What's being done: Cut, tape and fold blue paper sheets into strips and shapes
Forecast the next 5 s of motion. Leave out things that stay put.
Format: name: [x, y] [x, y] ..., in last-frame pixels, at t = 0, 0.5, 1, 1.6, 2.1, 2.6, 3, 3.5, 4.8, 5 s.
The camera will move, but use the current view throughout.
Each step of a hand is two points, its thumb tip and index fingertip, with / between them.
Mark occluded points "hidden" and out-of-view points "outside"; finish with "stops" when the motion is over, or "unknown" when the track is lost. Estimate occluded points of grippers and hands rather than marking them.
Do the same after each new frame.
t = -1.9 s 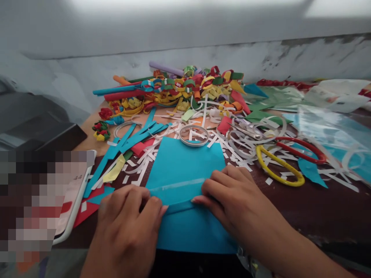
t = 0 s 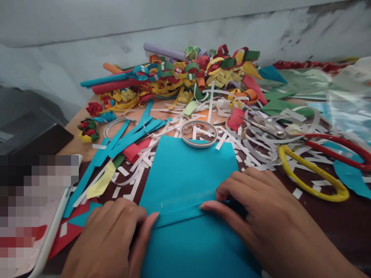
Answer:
blue paper strip: [180, 211] [191, 209] [207, 202] [169, 249] [203, 204] [198, 207] [193, 184] [191, 180] [210, 177] [214, 178]
right hand: [203, 202]/[219, 206] [215, 194]/[221, 198] [226, 216]/[216, 207] [224, 165]/[176, 180] [241, 207]/[228, 211] [221, 189]/[226, 195] [217, 169]/[218, 171] [212, 171]/[212, 173] [216, 177]/[212, 178] [218, 176]/[214, 172]

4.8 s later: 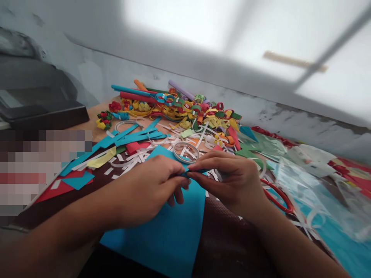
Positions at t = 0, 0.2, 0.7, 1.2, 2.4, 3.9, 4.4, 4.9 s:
blue paper strip: [185, 174] [186, 174] [183, 173] [183, 169] [187, 158] [126, 137] stops
blue paper sheet: [161, 154] [161, 154] [161, 154] [161, 154] [161, 154] [156, 175] [155, 161] [115, 190]
left hand: [192, 179]/[185, 197] [194, 178]/[194, 193] [193, 175]/[194, 191] [195, 172]/[195, 188] [190, 160]/[183, 190] [130, 180]/[129, 172] unknown
right hand: [189, 174]/[186, 172] [190, 174]/[188, 168] [190, 169]/[188, 143] [196, 154]/[195, 159] [214, 134]/[210, 142] [166, 193]/[156, 188] [182, 228]/[176, 203] [190, 154]/[190, 148]

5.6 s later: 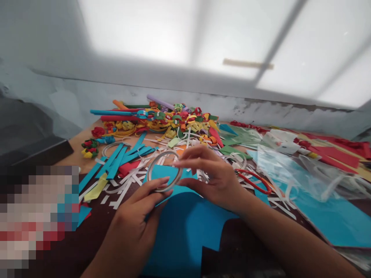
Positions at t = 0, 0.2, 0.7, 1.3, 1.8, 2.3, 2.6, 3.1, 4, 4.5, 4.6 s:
blue paper sheet: [188, 220] [194, 227] [171, 208] [152, 213] [147, 207] [142, 207] [145, 206] [145, 203] [144, 205] [150, 209] [151, 205]
white tape roll: [164, 171] [161, 179] [185, 148] [154, 200] [154, 205] [151, 208] [155, 208] [153, 203] [149, 196] [149, 194] [158, 193]
left hand: [163, 197]/[174, 189] [163, 199]/[178, 192] [158, 185]/[155, 183] [149, 185]/[146, 186] [143, 182]/[142, 185] [144, 181]/[144, 186] [147, 182]/[146, 186] [148, 183]/[147, 189] [145, 182]/[144, 181] [140, 188]/[144, 194] [148, 192]/[146, 196]
right hand: [179, 179]/[174, 170] [164, 194]/[169, 174] [198, 150]/[199, 136] [134, 221]/[141, 199] [138, 219]/[147, 212] [143, 218]/[148, 211] [143, 224]/[149, 211] [143, 210]/[157, 207] [153, 192]/[131, 184] [159, 183]/[153, 153] [162, 173]/[163, 140]

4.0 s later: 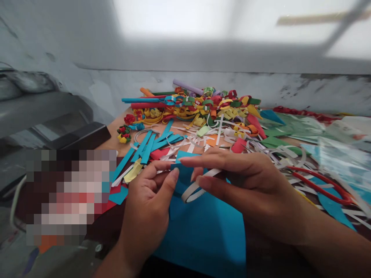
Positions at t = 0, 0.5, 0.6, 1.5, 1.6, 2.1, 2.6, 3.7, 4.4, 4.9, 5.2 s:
blue paper sheet: [180, 192] [189, 198] [190, 193] [180, 187] [180, 187] [176, 193] [178, 198] [177, 200] [179, 203] stops
white tape roll: [202, 185] [205, 182] [208, 181] [188, 167] [188, 168] [199, 189] [202, 185] [200, 186] [200, 193] stops
left hand: [181, 167]/[178, 166] [179, 173]/[182, 180] [188, 179]/[184, 183] [170, 165]/[164, 163] [169, 167]/[165, 163] [168, 163]/[168, 163] [178, 170]/[181, 161] [175, 168]/[179, 158] [180, 169]/[180, 162] stops
right hand: [196, 180]/[174, 168] [204, 170]/[202, 132] [207, 159]/[209, 117] [201, 146]/[194, 134] [200, 145]/[193, 142] [180, 186]/[194, 186] [176, 170]/[187, 177] [171, 171]/[183, 175] [169, 177]/[185, 177] [169, 173]/[186, 176] [168, 172]/[185, 177]

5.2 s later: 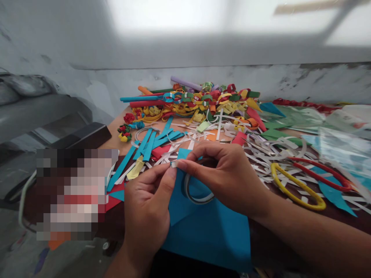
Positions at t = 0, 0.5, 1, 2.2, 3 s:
blue paper sheet: [180, 198] [180, 201] [178, 193] [176, 192] [196, 226]
white tape roll: [201, 185] [200, 188] [199, 179] [209, 154] [217, 154]
left hand: [179, 164]/[179, 159] [177, 162]/[179, 161] [163, 161]/[168, 172] [164, 158]/[164, 159] [159, 208]/[157, 234]
right hand: [169, 167]/[187, 171] [169, 169]/[185, 174] [178, 165]/[179, 165] [184, 157]/[188, 151] [188, 173]/[190, 170]

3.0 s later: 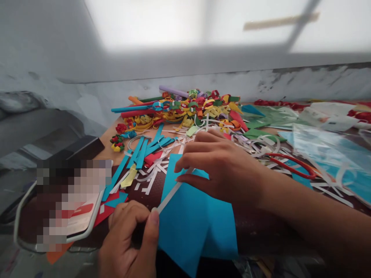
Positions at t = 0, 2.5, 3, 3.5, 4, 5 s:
blue paper sheet: [185, 224] hidden [192, 195] [195, 197] [187, 201] [186, 201]
white tape roll: [200, 158] [193, 139] [194, 138] [197, 132] [202, 130] [172, 155]
right hand: [176, 178]/[178, 175] [178, 168]/[163, 145] [176, 164]/[163, 146] [177, 158]/[167, 151] [184, 156]/[177, 158] [233, 112]/[233, 108]

